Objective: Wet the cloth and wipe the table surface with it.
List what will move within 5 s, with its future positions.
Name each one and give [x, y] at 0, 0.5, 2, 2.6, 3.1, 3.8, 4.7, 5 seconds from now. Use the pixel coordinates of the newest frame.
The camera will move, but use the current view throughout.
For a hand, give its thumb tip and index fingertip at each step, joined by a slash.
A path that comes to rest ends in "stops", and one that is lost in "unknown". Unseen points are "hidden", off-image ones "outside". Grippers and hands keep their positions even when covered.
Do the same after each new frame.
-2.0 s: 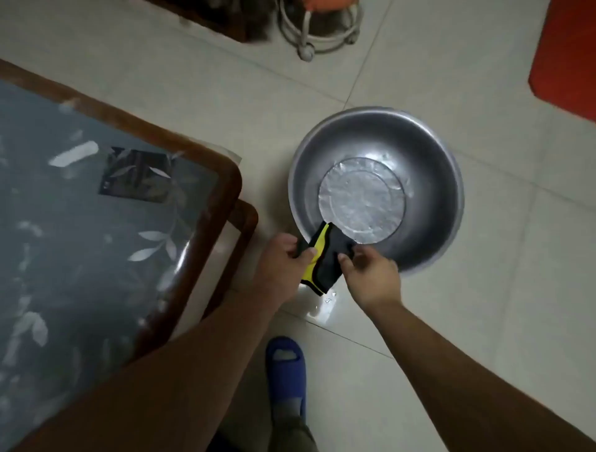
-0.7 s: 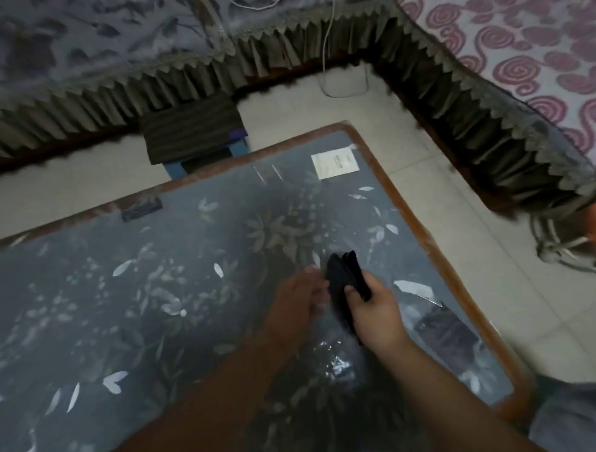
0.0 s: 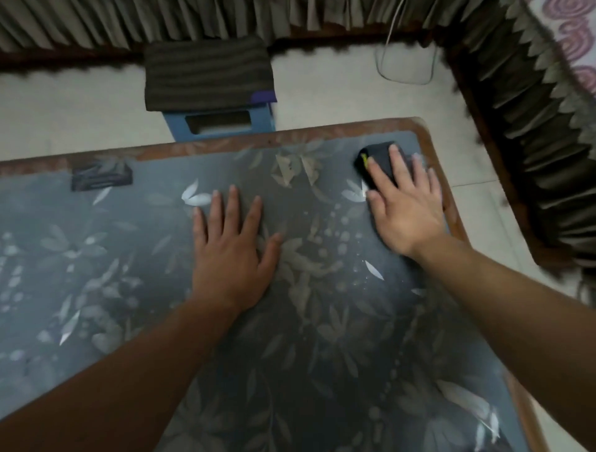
dark gray and yellow cloth: [383, 166] [391, 119] [420, 158] [364, 255] [405, 235] [354, 322] [435, 314] [364, 388]
left hand: [275, 233]/[255, 196] [275, 235]/[254, 198] [273, 233]/[253, 197] [273, 234]/[254, 198] [273, 234]/[255, 198] [289, 386]/[271, 327] stops
right hand: [373, 187]/[375, 155] [376, 140]/[382, 113] [404, 180]/[411, 150] [373, 291]/[359, 256] [403, 264]/[401, 229] [363, 358]/[347, 315] [412, 336]/[425, 294] [370, 431]/[359, 383]

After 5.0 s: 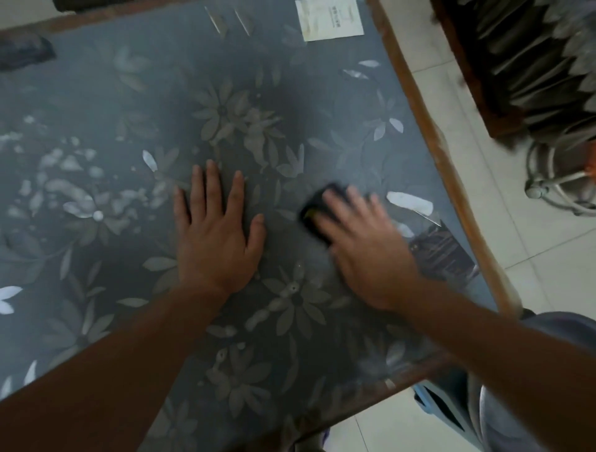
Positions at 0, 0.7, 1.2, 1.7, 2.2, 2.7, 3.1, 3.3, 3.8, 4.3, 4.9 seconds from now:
dark gray and yellow cloth: [326, 211] [350, 300] [452, 275] [324, 234] [243, 254] [250, 157] [247, 120] [241, 63] [197, 125] [198, 69] outside
left hand: [258, 215]/[233, 174] [265, 257]/[252, 210] [259, 290]/[247, 245] [227, 273]/[227, 240] [206, 272]/[206, 242] [177, 219]/[114, 139] [178, 220]/[113, 135] [178, 217]/[113, 133] [157, 172]/[118, 132] [146, 106]/[108, 68] [140, 105]/[105, 65]
right hand: [335, 242]/[321, 208] [362, 335]/[344, 299] [439, 305]/[446, 268] [305, 261]/[314, 220] [248, 295]/[236, 252] [248, 187]/[245, 150] [253, 146]/[246, 111] [237, 93]/[234, 50] [215, 155]/[195, 129] [214, 101]/[197, 75] [167, 12]/outside

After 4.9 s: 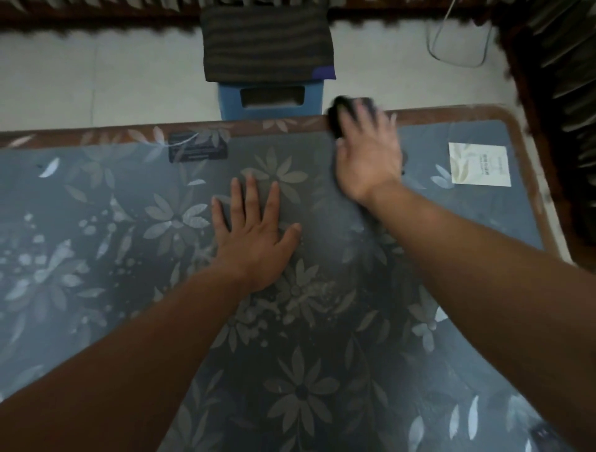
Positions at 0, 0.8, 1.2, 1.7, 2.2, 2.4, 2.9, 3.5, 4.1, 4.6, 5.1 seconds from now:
dark gray and yellow cloth: [350, 116] [290, 222] [303, 273] [330, 281] [378, 305] [275, 432] [338, 419] outside outside [254, 432] [200, 395]
left hand: [296, 222]/[273, 178] [270, 208]/[263, 181] [260, 214]/[264, 198] [234, 404]/[225, 347] [232, 405]/[222, 344] [232, 408]/[223, 344] outside/[200, 449] outside/[198, 450] outside/[200, 449] [119, 425]/[108, 367] [118, 427]/[106, 365]
right hand: [337, 140]/[342, 107] [297, 259]/[283, 226] [314, 308]/[297, 274] [338, 318]/[326, 277] [361, 333]/[371, 291] outside/[267, 437] outside/[338, 411] outside outside outside/[254, 408] [192, 436]/[202, 377]

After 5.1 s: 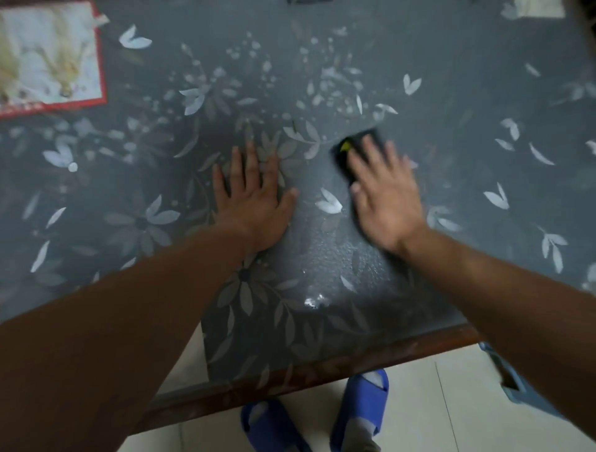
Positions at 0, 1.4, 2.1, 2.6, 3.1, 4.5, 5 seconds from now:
dark gray and yellow cloth: [358, 153] [366, 30] [276, 22] outside [339, 17] [219, 61] [253, 53]
left hand: [293, 187]/[271, 149] [272, 58]/[238, 27] [271, 67]/[239, 25] [274, 54]/[232, 26] [267, 59]/[240, 29] [198, 67]/[179, 45] [200, 69]/[180, 46]
right hand: [356, 182]/[353, 147] [365, 54]/[360, 30] [294, 48]/[276, 29] [322, 7]/outside [330, 43]/[331, 17] [239, 91]/[217, 66] [251, 16]/[258, 6]

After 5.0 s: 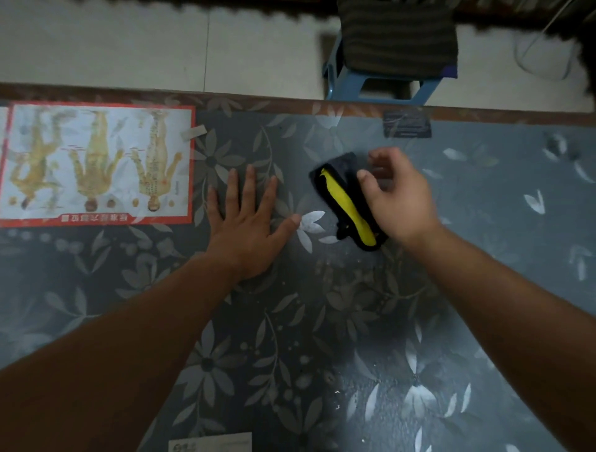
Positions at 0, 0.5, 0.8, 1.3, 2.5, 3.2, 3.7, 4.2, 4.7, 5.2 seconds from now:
dark gray and yellow cloth: [350, 202] [376, 186] [351, 171] [296, 169] [346, 302] [472, 246] [358, 297] [305, 323] [333, 380] [383, 362]
left hand: [296, 215]/[274, 174] [296, 214]/[274, 173] [296, 214]/[273, 172] [295, 214]/[267, 172] [297, 266]/[281, 232] [305, 350]/[275, 291] [299, 349]/[275, 292] [295, 353]/[260, 292] [269, 385]/[263, 330] [256, 427]/[245, 369]
right hand: [359, 172]/[365, 157] [366, 149]/[380, 162] [337, 144]/[346, 128] [300, 205]/[290, 172] [348, 342]/[336, 302] [451, 261]/[465, 229] [352, 334]/[348, 291] [316, 361]/[296, 323] [344, 421]/[331, 375] [375, 396]/[381, 350]

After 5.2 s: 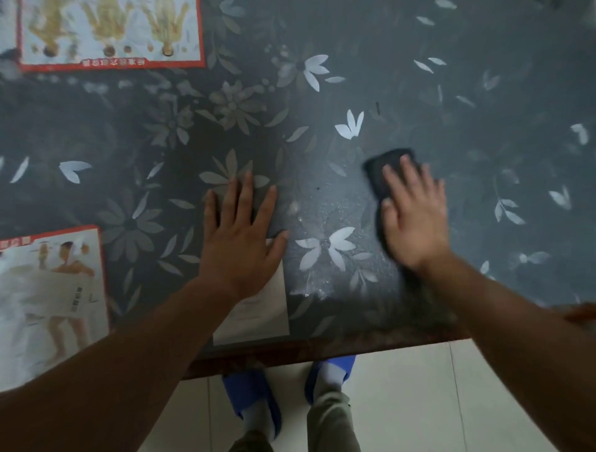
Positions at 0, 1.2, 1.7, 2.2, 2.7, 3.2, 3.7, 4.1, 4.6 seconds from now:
dark gray and yellow cloth: [391, 172] [323, 283] [312, 270] [317, 181] [255, 149] [216, 177] [273, 81] [236, 76] [263, 2]
left hand: [283, 230]/[267, 187] [248, 259]/[236, 213] [235, 254]/[228, 210] [199, 183]/[184, 138] [196, 176]/[184, 135] [194, 172]/[186, 135] [196, 188]/[183, 143] [169, 80]/[146, 39] [170, 61]/[152, 24]
right hand: [386, 201]/[388, 168] [331, 320]/[323, 281] [318, 304]/[320, 262] [301, 198]/[320, 167] [248, 181]/[256, 145] [223, 217]/[213, 180] [276, 107]/[275, 77] [251, 107]/[239, 78] [271, 32]/[264, 3]

